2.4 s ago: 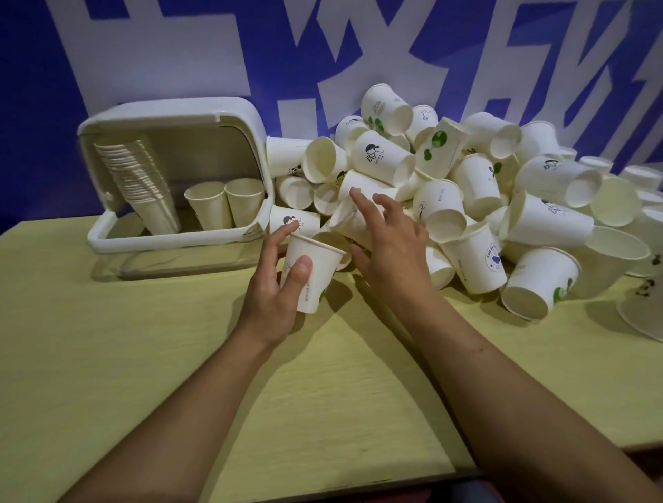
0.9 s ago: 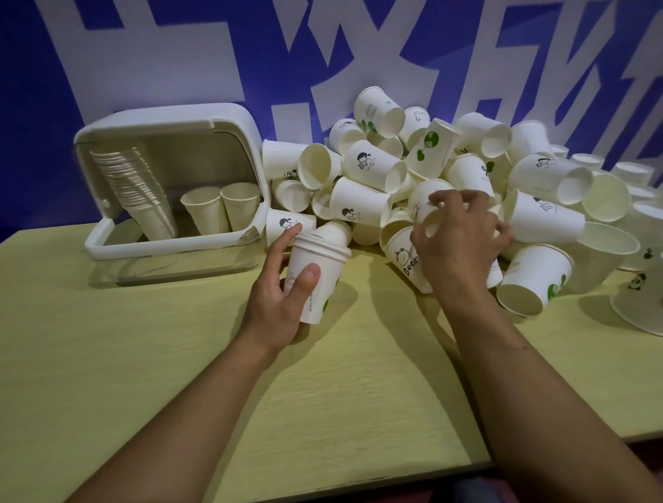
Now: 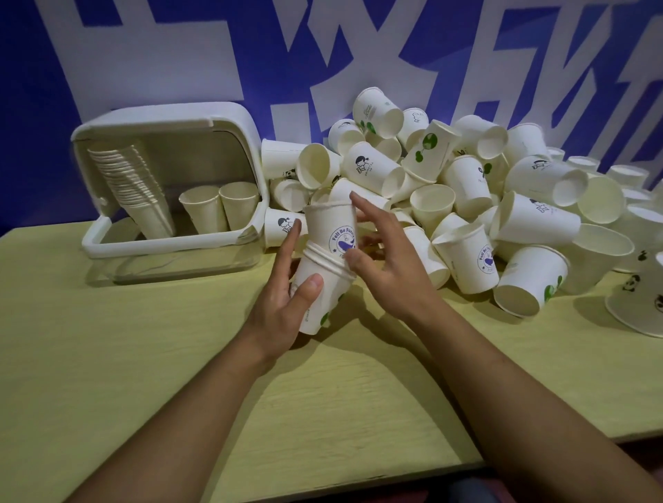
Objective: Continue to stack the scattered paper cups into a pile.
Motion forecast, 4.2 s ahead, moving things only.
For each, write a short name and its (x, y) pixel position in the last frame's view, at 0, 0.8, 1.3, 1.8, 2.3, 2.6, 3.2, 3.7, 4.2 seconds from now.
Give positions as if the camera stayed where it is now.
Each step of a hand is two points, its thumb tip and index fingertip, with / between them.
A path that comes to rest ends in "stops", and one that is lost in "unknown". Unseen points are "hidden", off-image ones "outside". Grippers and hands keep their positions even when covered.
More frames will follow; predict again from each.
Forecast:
stack of paper cups: (320, 289) (313, 272) (315, 274) (322, 281) (329, 289) (319, 277) (309, 276) (324, 284) (301, 265)
paper cup with doodle and lettering: (427, 257) (392, 248) (376, 275) (381, 221) (360, 228) (332, 226) hidden hidden hidden
paper cup with girl drawing: (373, 169) (373, 169) (373, 169) (373, 169) (373, 169) (373, 169) (358, 217) (355, 203) hidden
white paper cup with black drawing: (355, 195) (355, 195) (355, 195) (355, 195) (355, 195) (355, 195) hidden hidden (356, 228)
left hand: (324, 273)/(300, 218) (310, 263)/(297, 219) (310, 266)/(301, 222) (319, 270)/(316, 226) (329, 282)/(324, 231) (316, 272)/(307, 222) (303, 260)/(287, 215) (328, 274)/(317, 225) (300, 254)/(275, 206)
right hand: (348, 249)/(351, 197) (382, 244)/(389, 217) (382, 243)/(395, 218) (389, 219)/(392, 200) (389, 212)/(372, 196) (342, 244)/(326, 212) (355, 231)/(368, 187) (353, 214)/(391, 159) (355, 232)/(358, 204)

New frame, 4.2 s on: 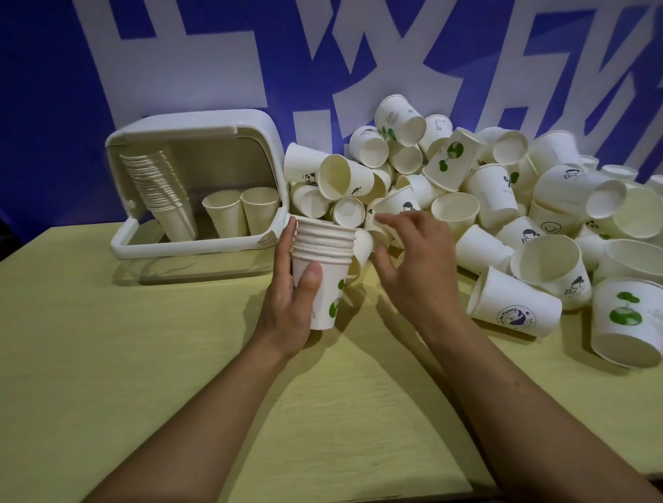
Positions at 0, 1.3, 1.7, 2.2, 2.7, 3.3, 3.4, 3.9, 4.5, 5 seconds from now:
stack of paper cups: (320, 273) (343, 295) (357, 295) (415, 323) (532, 316) (585, 337) (569, 326) (526, 310) (541, 328) (553, 341)
white paper cup with black drawing: (377, 236) (358, 249) hidden hidden hidden hidden hidden hidden hidden hidden
paper cup with blue whale logo: (515, 304) (515, 304) (515, 304) (516, 323) outside outside outside hidden hidden hidden
paper cup with green globe print: (628, 322) (628, 322) (628, 322) (628, 322) (628, 322) (628, 322) (628, 322) (619, 318) (611, 309) (614, 257)
left hand: (319, 262)/(296, 213) (349, 284)/(345, 236) (339, 277)/(338, 232) (408, 298)/(415, 250) (543, 301)/(541, 228) (597, 327)/(584, 246) (577, 313)/(557, 237) (537, 300)/(516, 238) (560, 306)/(545, 250) (573, 321)/(569, 252)
right hand: (375, 241)/(379, 212) (367, 250)/(344, 228) (438, 248)/(435, 214) (479, 319)/(476, 270) (651, 234)/outside (633, 273)/outside (630, 275)/(653, 252) (610, 306)/(646, 274) (612, 324)/(638, 264) (625, 273)/outside

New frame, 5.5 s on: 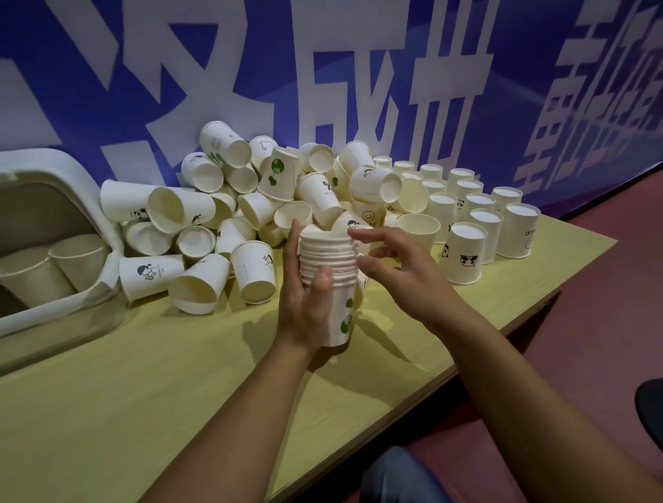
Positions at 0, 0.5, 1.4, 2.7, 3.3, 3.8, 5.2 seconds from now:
stack of paper cups: (328, 288) (291, 276) (336, 285) (341, 290) (342, 290) (359, 295) (351, 289)
paper cup with girl drawing: hidden (337, 283) (339, 234) hidden hidden hidden hidden
paper cup with panda print: (462, 253) (462, 253) (462, 253) (462, 253) (403, 257) (383, 214) hidden
paper cup with green leaf print: (417, 230) (417, 230) (417, 230) (417, 230) hidden hidden (395, 199)
left hand: (330, 269)/(299, 223) (290, 251)/(252, 218) (345, 266)/(309, 217) (348, 270)/(319, 223) (347, 269)/(320, 224) (370, 283)/(348, 228) (360, 273)/(336, 223)
right hand: (359, 255)/(351, 226) (336, 288)/(323, 253) (366, 250)/(369, 218) (416, 286)/(438, 261) (398, 245)/(412, 212) (393, 204)/(416, 175) (400, 189)/(427, 156)

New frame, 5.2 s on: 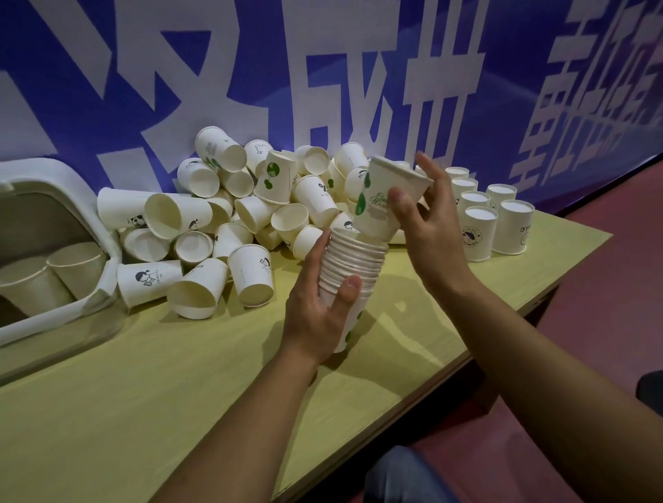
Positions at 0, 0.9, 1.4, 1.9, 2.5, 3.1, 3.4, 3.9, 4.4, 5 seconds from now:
stack of paper cups: (347, 289) (341, 285) (341, 285) (340, 288) (329, 282) (319, 279) (318, 278) (324, 280) (331, 282) (309, 274)
white paper cup with small drawing: hidden (368, 185) (352, 173) (345, 202) (330, 216) hidden hidden hidden hidden hidden
paper cup with girl drawing: (349, 224) (349, 224) (349, 224) hidden hidden (355, 223) (356, 229) (369, 204) (347, 183) hidden
left hand: (356, 274)/(331, 225) (346, 267)/(317, 226) (346, 267)/(319, 226) (349, 268)/(321, 224) (334, 263)/(306, 228) (323, 259)/(292, 226) (322, 257)/(291, 226) (328, 260)/(297, 226) (336, 264)/(308, 227) (314, 256)/(283, 227)
right hand: (393, 189)/(419, 156) (369, 195)/(375, 174) (359, 190)/(374, 168) (371, 228)/(376, 191) (355, 227)/(352, 195) (348, 223)/(351, 205) (346, 239)/(355, 204) (371, 206)/(385, 173) (351, 188)/(375, 142) (350, 220)/(358, 198)

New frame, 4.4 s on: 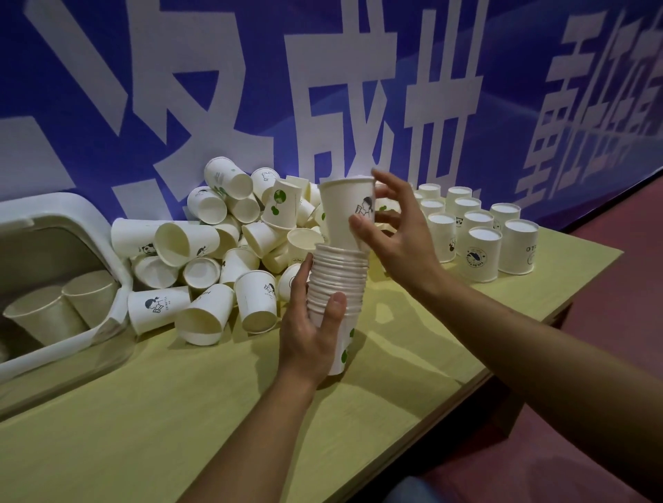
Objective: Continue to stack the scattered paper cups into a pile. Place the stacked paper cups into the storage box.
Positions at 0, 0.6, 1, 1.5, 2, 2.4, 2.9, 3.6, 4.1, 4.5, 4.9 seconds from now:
stack of paper cups: (335, 308) (313, 301) (312, 300) (316, 301) (326, 305) (312, 301) (273, 322) (69, 393) (170, 378) (133, 385) outside
plain white paper cup: (306, 267) (306, 267) (360, 264) (362, 255) (356, 195) (302, 240) hidden hidden hidden hidden hidden
paper cup with girl drawing: (256, 301) (256, 301) (256, 301) (256, 301) (256, 301) (256, 301) (250, 295) (242, 289) (212, 254) (115, 309) hidden
left hand: (339, 291)/(311, 254) (317, 283)/(287, 254) (315, 283)/(284, 254) (320, 284)/(290, 253) (330, 288)/(303, 253) (315, 285)/(287, 255) (295, 310)/(225, 238) (109, 365)/outside (202, 371)/(149, 279) (165, 372)/(88, 282) (2, 320)/outside
right hand: (352, 215)/(374, 171) (353, 245)/(360, 222) (349, 256)/(357, 254) (354, 253)/(367, 225) (359, 191)/(389, 158) (332, 249)/(328, 226) (285, 249)/(278, 232) (232, 296)/(248, 263) (226, 247)/(251, 205) (172, 309)/(158, 278) (170, 363)/(155, 366)

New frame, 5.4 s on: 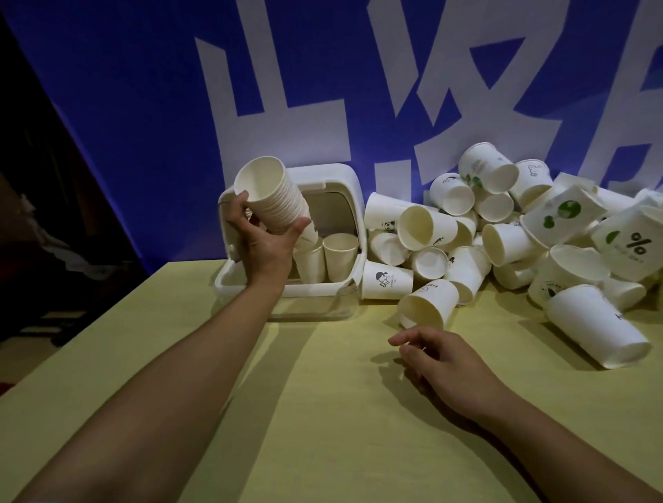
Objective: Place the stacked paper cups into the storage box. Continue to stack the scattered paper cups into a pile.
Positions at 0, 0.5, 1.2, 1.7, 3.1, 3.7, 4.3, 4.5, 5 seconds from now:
stack of paper cups: (278, 202) (298, 230) (303, 257) (302, 251) (296, 251) (293, 231) (291, 229) (291, 235) (291, 235)
left hand: (304, 219)/(246, 194) (318, 248)/(273, 207) (318, 263)/(280, 213) (317, 237)/(277, 221) (314, 257)/(266, 223) (316, 233)/(270, 227) (312, 224)/(273, 226) (321, 238)/(307, 231) (405, 349)/(410, 332)
right hand: (401, 344)/(390, 345) (400, 345)/(389, 346) (388, 341)/(373, 333) (390, 344)/(373, 337) (415, 334)/(422, 288) (419, 335)/(422, 288) (418, 336)/(424, 290) (417, 327)/(422, 294) (447, 349)/(428, 291)

